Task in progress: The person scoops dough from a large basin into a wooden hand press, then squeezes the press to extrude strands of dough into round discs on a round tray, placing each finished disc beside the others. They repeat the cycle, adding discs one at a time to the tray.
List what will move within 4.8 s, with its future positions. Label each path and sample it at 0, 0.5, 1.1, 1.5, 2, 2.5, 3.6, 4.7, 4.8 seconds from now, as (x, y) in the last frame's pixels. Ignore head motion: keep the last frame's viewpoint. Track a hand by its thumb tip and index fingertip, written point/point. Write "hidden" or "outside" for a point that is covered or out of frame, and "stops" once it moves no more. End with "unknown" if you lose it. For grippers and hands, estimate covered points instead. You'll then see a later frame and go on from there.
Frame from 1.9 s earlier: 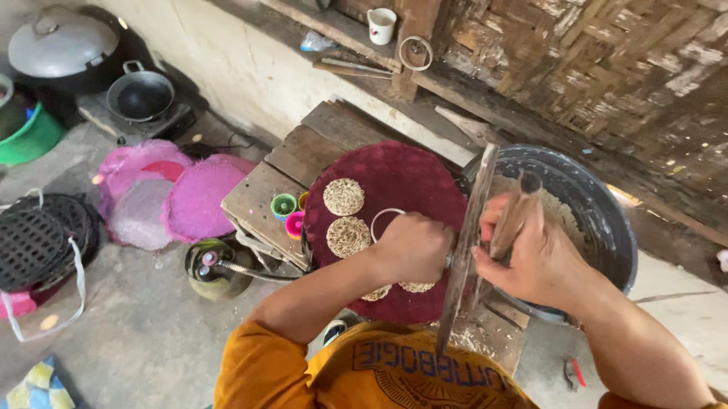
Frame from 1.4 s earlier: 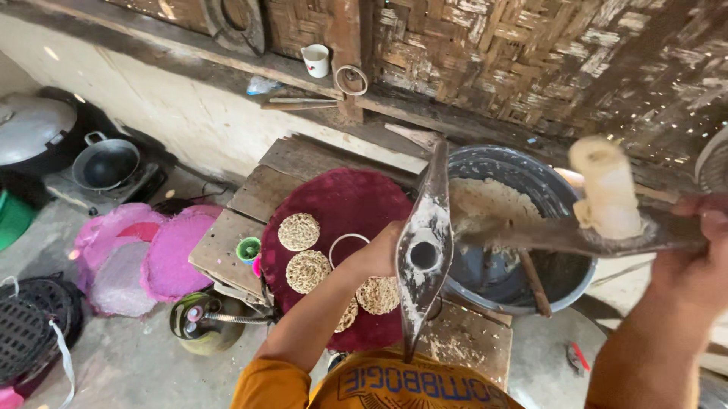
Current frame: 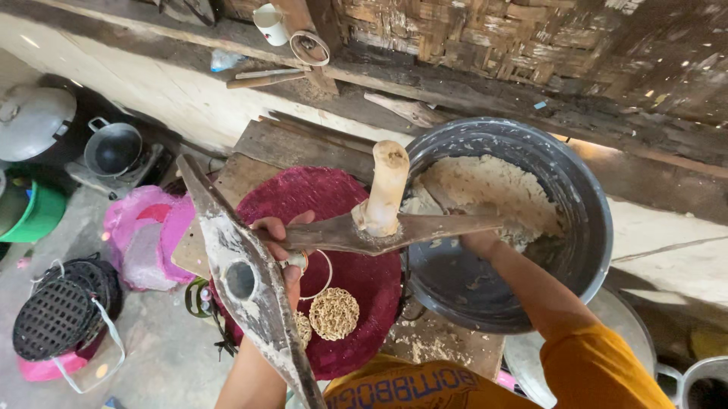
wooden press base with metal barrel: (240, 279) (238, 292) (255, 292) (251, 297) (253, 282) (374, 261) (334, 300) (313, 330) (318, 325)
wooden press plunger with handles: (378, 227) (380, 239) (391, 249) (386, 249) (390, 265) (419, 312) (396, 327) (381, 343) (383, 341)
long wooden spatula: (444, 204) (482, 261) (451, 211) (468, 231) (489, 255) (543, 213) (442, 210) (448, 230) (450, 231)
left hand: (302, 271)/(281, 259) (307, 276)/(281, 269) (322, 279)/(297, 269) (317, 287)/(293, 277) (320, 283)/(302, 257) (395, 282)/(391, 250) (358, 319)/(356, 280) (332, 345)/(332, 294) (340, 342)/(336, 290)
right hand: (446, 217)/(438, 208) (442, 237)/(436, 235) (438, 211)/(436, 218) (418, 230)/(417, 239) (470, 256)/(463, 247) (559, 231)/(548, 203) (441, 213)/(444, 206) (436, 235)/(433, 238) (444, 240)/(441, 242)

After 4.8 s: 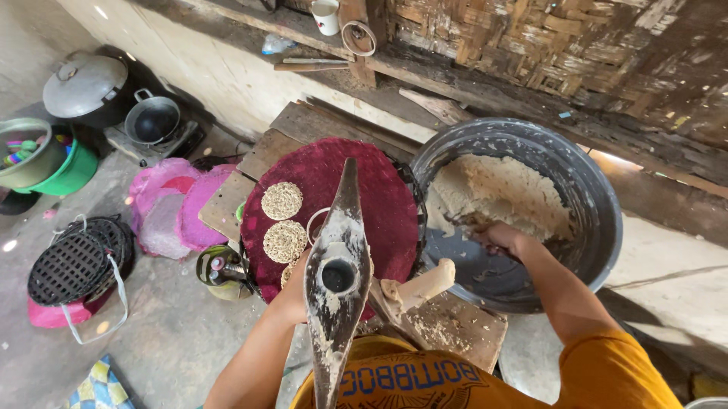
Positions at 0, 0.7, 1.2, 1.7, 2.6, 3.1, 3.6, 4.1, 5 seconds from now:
wooden press base with metal barrel: (338, 276) (336, 288) (340, 284) (400, 240) (465, 231) (468, 226) (454, 211) (474, 231) (467, 229)
wooden press plunger with handles: (396, 300) (397, 304) (399, 303) (425, 286) (475, 290) (481, 282) (470, 275) (491, 278) (483, 275)
long wooden spatula: (466, 225) (507, 212) (476, 222) (549, 212) (597, 187) (647, 197) (653, 188) (612, 187) (615, 195)
lump of beige dough: hidden hidden hidden (492, 182) (480, 220) (477, 209) (461, 192) (483, 206) (478, 210)
left hand: (356, 293)/(358, 248) (352, 309)/(357, 260) (358, 305)/(363, 255) (407, 263)/(406, 235) (475, 227)/(476, 201) (477, 221)/(481, 192) (469, 205)/(471, 186) (478, 230)/(472, 215) (475, 230)/(472, 212)
right hand: (459, 233)/(455, 236) (490, 211)/(492, 204) (451, 225)/(450, 218) (559, 215)/(542, 219) (531, 211)/(524, 200) (595, 211)/(615, 196) (593, 196)/(596, 181) (540, 217)/(560, 205) (550, 215)/(572, 212)

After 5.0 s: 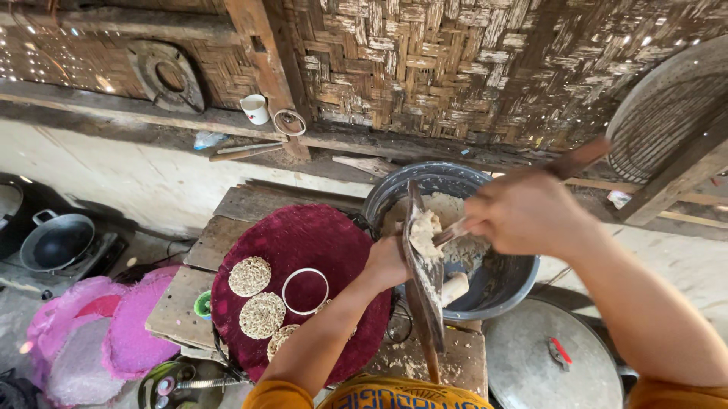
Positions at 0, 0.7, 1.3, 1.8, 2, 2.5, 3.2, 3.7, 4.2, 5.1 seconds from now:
wooden press base with metal barrel: (421, 259) (410, 227) (406, 216) (398, 213) (374, 215) (303, 250) (339, 301) (354, 326) (343, 301) (335, 271)
wooden press plunger with handles: (446, 295) (443, 276) (440, 277) (431, 276) (428, 276) (426, 305) (391, 271) (391, 293) (368, 279) (351, 239)
long wooden spatula: (512, 195) (471, 237) (477, 257) (470, 255) (505, 233) (441, 269) stops
lump of beige dough: (425, 235) (415, 207) (415, 224) (420, 234) (458, 196) hidden hidden hidden hidden hidden
left hand: (427, 258)/(420, 244) (418, 228)/(407, 209) (412, 213)/(410, 207) (403, 215)/(402, 212) (393, 225)/(394, 209) (339, 250)/(345, 210) (338, 330)/(330, 313) (359, 362)/(350, 320) (367, 322)/(358, 290) (230, 211)/(253, 192)
right hand: (478, 224)/(491, 217) (474, 244)/(478, 235) (476, 258)/(483, 249) (472, 258)/(476, 248) (502, 236)/(512, 230) (428, 276)/(397, 266) (416, 332)/(405, 257) (412, 357)/(401, 281) (403, 325)/(376, 258) (394, 244)/(391, 276)

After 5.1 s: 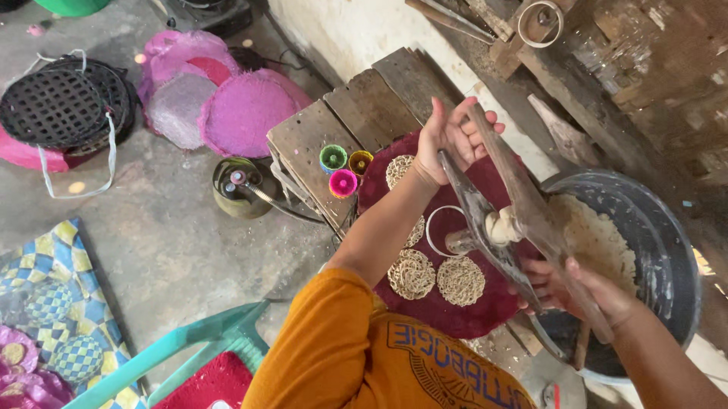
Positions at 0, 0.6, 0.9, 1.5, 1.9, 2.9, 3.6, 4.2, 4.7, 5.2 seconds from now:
wooden press base with metal barrel: (483, 231) (461, 210) (485, 217) (458, 220) (481, 239) (326, 259) (350, 259) hidden hidden (467, 167)
wooden press plunger with handles: (529, 216) (496, 201) (516, 209) (487, 220) (507, 228) (272, 227) (304, 217) (322, 221) (378, 214) (500, 163)
white ring mold: (449, 231) (449, 231) (449, 231) (449, 231) (449, 231) (441, 236) (456, 183) stops
left hand: (433, 91)/(478, 92) (408, 75)/(440, 77) (436, 83)/(459, 90) (410, 90)/(432, 102) (423, 97)/(469, 105) (327, 229)/(326, 208) (355, 228)/(349, 209) (358, 237)/(346, 199) (391, 237)/(383, 184) (453, 157)/(473, 96)
right hand: (566, 254)/(514, 265) (519, 241)/(494, 259) (535, 254)/(519, 271) (506, 271)/(499, 259) (532, 286)/(514, 272) (464, 232)/(472, 235) (477, 176)/(484, 178) (470, 183)/(479, 185) (469, 191)/(477, 190) (531, 198)/(478, 220)

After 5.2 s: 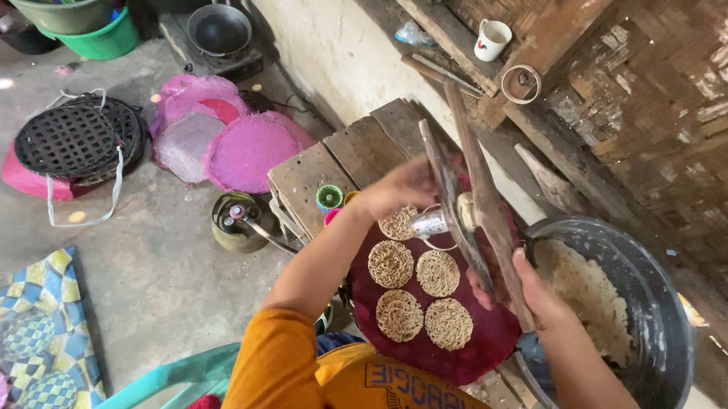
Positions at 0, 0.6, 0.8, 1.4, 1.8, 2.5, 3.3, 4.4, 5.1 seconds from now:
wooden press base with metal barrel: (455, 214) (471, 228) (459, 227) (464, 214) (449, 226) (494, 237) (469, 324) (388, 331) (380, 337)
wooden press plunger with handles: (487, 210) (491, 213) (475, 215) (483, 207) (461, 218) (516, 236) outside (495, 374) (483, 362)
long wooden spatula: (570, 340) (570, 340) (570, 340) (570, 340) (570, 340) hidden hidden (605, 328) (547, 295)
left hand: (440, 205)/(459, 150) (405, 107)/(448, 103) (391, 106)/(433, 104) (405, 99)/(442, 105) (391, 108)/(425, 117) (484, 243)/(482, 227) (466, 340)/(492, 303) (420, 338)/(419, 314) (417, 359)/(413, 340)
right hand: (516, 244)/(468, 264) (526, 237)/(511, 270) (508, 236)/(496, 272) (517, 235)/(521, 268) (493, 247)/(486, 269) (533, 264)/(520, 254) outside (584, 328)/(586, 316) (537, 294)/(540, 287)

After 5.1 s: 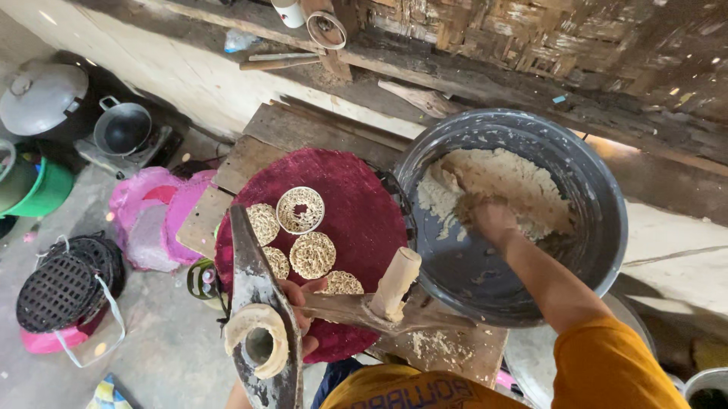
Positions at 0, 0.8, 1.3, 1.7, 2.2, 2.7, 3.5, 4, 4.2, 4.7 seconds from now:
wooden press base with metal barrel: (259, 341) (255, 347) (282, 331) (281, 337) (297, 336) (295, 339) (456, 249) (451, 237) (446, 238) (455, 242)
wooden press plunger with handles: (384, 309) (380, 310) (404, 310) (397, 315) (407, 319) (401, 323) (477, 286) (479, 279) (475, 269) (467, 289)
long wooden spatula: (472, 202) (455, 184) (461, 194) (467, 203) (476, 212) (470, 220) (613, 221) (597, 260) (594, 218) (608, 228)
lump of beige dough: hidden hidden hidden hidden hidden hidden (504, 227) (468, 231) (454, 226) (474, 240)
left hand: (318, 339)/(296, 326) (314, 348)/(294, 329) (336, 333)/(318, 312) (326, 339)/(315, 311) (347, 341)/(332, 327) (327, 337)/(322, 307) (456, 251)/(459, 218) (453, 222)/(447, 206) (447, 217)/(441, 199) (455, 226)/(450, 211)
right hand: (476, 204)/(478, 196) (443, 185)/(454, 182) (423, 110)/(427, 93) (460, 215)/(482, 187) (476, 220)/(471, 203) (466, 226)/(470, 218) (657, 210)/(679, 218) (564, 228)/(512, 210) (649, 188)/(643, 171) (557, 227)/(529, 214)

